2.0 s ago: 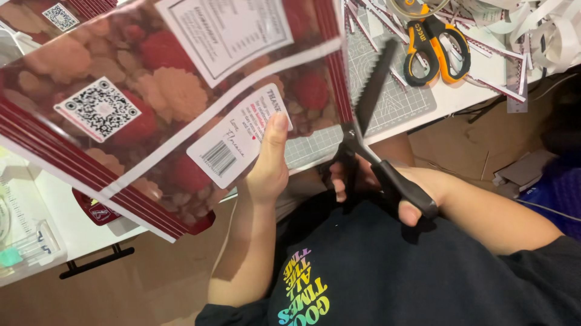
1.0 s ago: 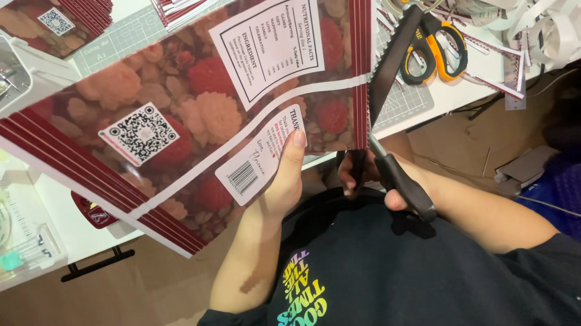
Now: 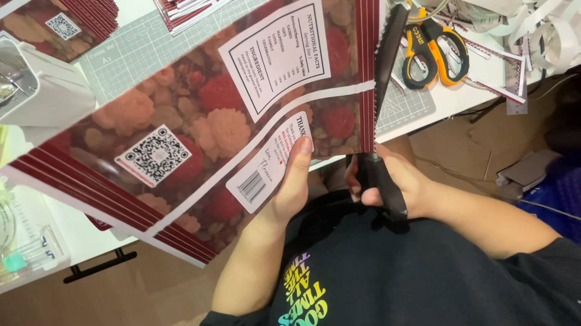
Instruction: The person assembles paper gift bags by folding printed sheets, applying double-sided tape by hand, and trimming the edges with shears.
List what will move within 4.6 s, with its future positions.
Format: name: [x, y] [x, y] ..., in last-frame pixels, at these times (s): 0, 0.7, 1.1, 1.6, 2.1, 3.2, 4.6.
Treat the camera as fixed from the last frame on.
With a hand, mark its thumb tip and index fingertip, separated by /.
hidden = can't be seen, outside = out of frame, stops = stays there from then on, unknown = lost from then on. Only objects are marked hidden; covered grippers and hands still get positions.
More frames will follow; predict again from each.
floral paper gift bag with crimped ends: [234, 134] [236, 120] [250, 128] [252, 131] [251, 133] [216, 68] [307, 117]
black-handled pinking shears: [376, 145] [373, 138] [382, 126] [387, 129] [385, 131] [399, 95] [425, 43]
left hand: [316, 140]/[285, 113] [307, 133]/[294, 100] [317, 142]/[351, 154] [319, 148]/[307, 111] [328, 148]/[306, 119] [268, 125]/[232, 94] [340, 158]/[354, 157]
right hand: [361, 200]/[355, 191] [371, 197]/[345, 175] [396, 188]/[341, 144] [395, 188]/[339, 138] [379, 191]/[355, 175] [418, 178]/[378, 165] [405, 147]/[375, 126]

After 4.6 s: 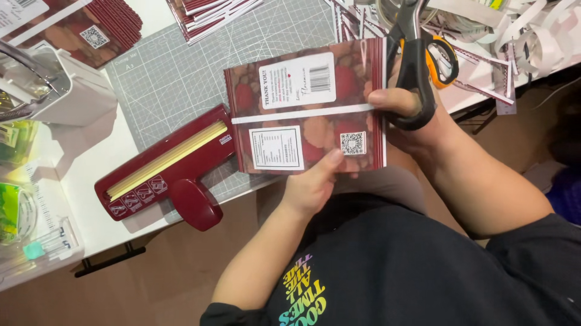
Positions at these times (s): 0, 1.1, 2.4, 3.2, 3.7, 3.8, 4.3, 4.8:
floral paper gift bag with crimped ends: [307, 109] [185, 117] [229, 105] [228, 129] [231, 131] [232, 133] [236, 138] [253, 133]
black-handled pinking shears: [410, 41] [348, 152] [367, 145] [370, 147] [373, 148] [372, 149] [373, 142] [380, 145]
left hand: [337, 146]/[350, 145] [279, 120]/[287, 108] [310, 119]/[326, 114] [317, 126]/[329, 125] [338, 129]/[323, 122] [337, 133]/[326, 126] [331, 139]/[347, 142] [326, 144]/[348, 142]
right hand: [395, 134]/[369, 118] [373, 217]/[347, 187] [396, 215]/[341, 174] [385, 210]/[347, 177] [373, 209]/[352, 183] [372, 209]/[353, 186] [356, 196]/[358, 182] [385, 212]/[347, 178]

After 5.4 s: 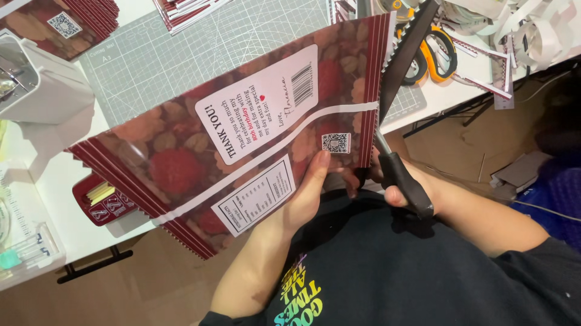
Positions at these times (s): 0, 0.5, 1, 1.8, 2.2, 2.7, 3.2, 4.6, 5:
floral paper gift bag with crimped ends: [254, 145] [254, 149] [256, 151] [250, 131] [262, 86] [251, 74] outside [32, 5] [32, 5]
black-handled pinking shears: [381, 136] [384, 140] [385, 144] [389, 99] [431, 15] outside stops
maroon paper crimper: [107, 199] [107, 199] [107, 199] [107, 199] [107, 199] [107, 199] [107, 199] [141, 158] [107, 162]
left hand: [318, 149]/[363, 184] [330, 154]/[368, 151] [322, 144]/[366, 166] [330, 142]/[335, 130] [295, 141]/[272, 108] [271, 121]/[255, 97] [185, 108]/[129, 85] [232, 142]/[237, 96] [168, 101]/[166, 68]
right hand: [380, 201]/[334, 157] [395, 201]/[333, 152] [385, 209]/[348, 175] [377, 160]/[378, 156] [440, 55]/[462, 26] [388, 70]/[394, 45] outside [205, 4]/outside [218, 58]/[232, 59]

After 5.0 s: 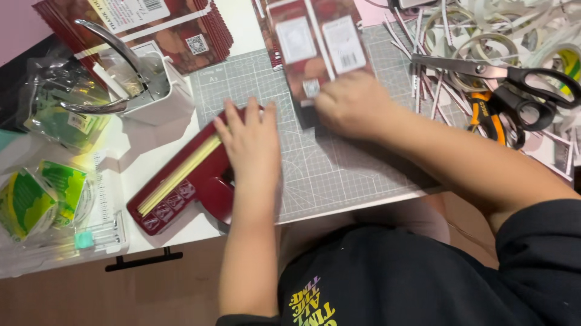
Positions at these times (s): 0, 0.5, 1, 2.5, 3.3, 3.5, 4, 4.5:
black-handled pinking shears: [501, 74] [501, 74] [501, 74] [501, 74] [501, 74] [501, 74] [501, 74] [486, 71]
folded floral sheet with white inside: [320, 50] [344, 148] [352, 121] [354, 112] [356, 127] [360, 122] [351, 120] [348, 128]
left hand: [264, 129]/[269, 101] [352, 162]/[341, 130] [332, 106]/[315, 80] [368, 174]/[381, 154] [323, 207]/[309, 204] [347, 194]/[335, 183] [380, 187]/[350, 146] [385, 184]/[370, 142]
right hand: [319, 102]/[329, 105] [347, 221]/[348, 212] [354, 190]/[353, 176] [387, 169]/[385, 156] [422, 149]/[442, 146] [421, 153]/[417, 144] [404, 161]/[386, 151] [496, 81]/[501, 61]

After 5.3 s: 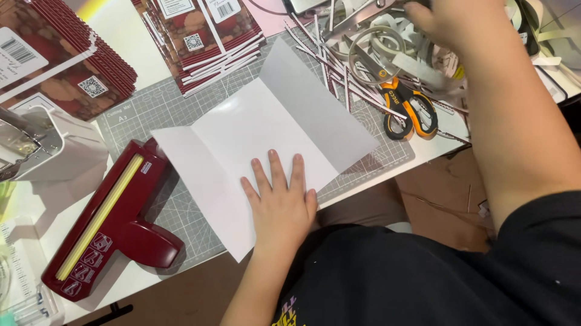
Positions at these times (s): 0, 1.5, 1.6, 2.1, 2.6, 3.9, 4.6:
double-sided tape roll with green-yellow core: hidden [341, 133] [339, 135] [323, 179] [314, 153] [317, 144] [309, 154]
left hand: [311, 191]/[296, 156] [322, 171]/[319, 156] [308, 167]/[311, 148] [294, 170]/[285, 141] [309, 181]/[302, 169] [242, 204]/[225, 181] [267, 213]/[265, 194]

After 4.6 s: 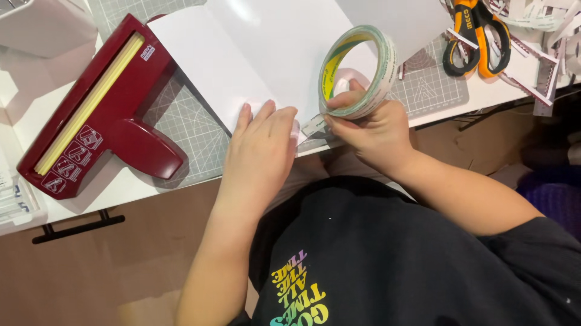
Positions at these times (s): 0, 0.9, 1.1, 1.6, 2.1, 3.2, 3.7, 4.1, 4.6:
folded floral sheet with white inside: [286, 50] [287, 51] [289, 51] [290, 50] [290, 48] [301, 40] [300, 50] [301, 40] [300, 48]
double-sided tape roll with green-yellow core: [357, 72] [355, 74] [358, 72] [384, 52] [377, 56] [369, 54] [370, 68] [372, 71] [419, 54]
left hand: [291, 138]/[293, 114] [296, 141]/[301, 129] [299, 139]/[303, 129] [306, 139]/[302, 129] [298, 136]/[303, 129] [326, 166]/[299, 130] [378, 159]/[370, 132] [355, 145]/[340, 116] [361, 141]/[332, 103]
right hand: [328, 117]/[332, 106] [326, 116]/[327, 102] [331, 111]/[333, 99] [350, 97]/[354, 77] [346, 96]/[349, 79] [345, 99]/[347, 84] [353, 104]/[338, 91] [350, 109]/[336, 95] [368, 91]/[372, 70]

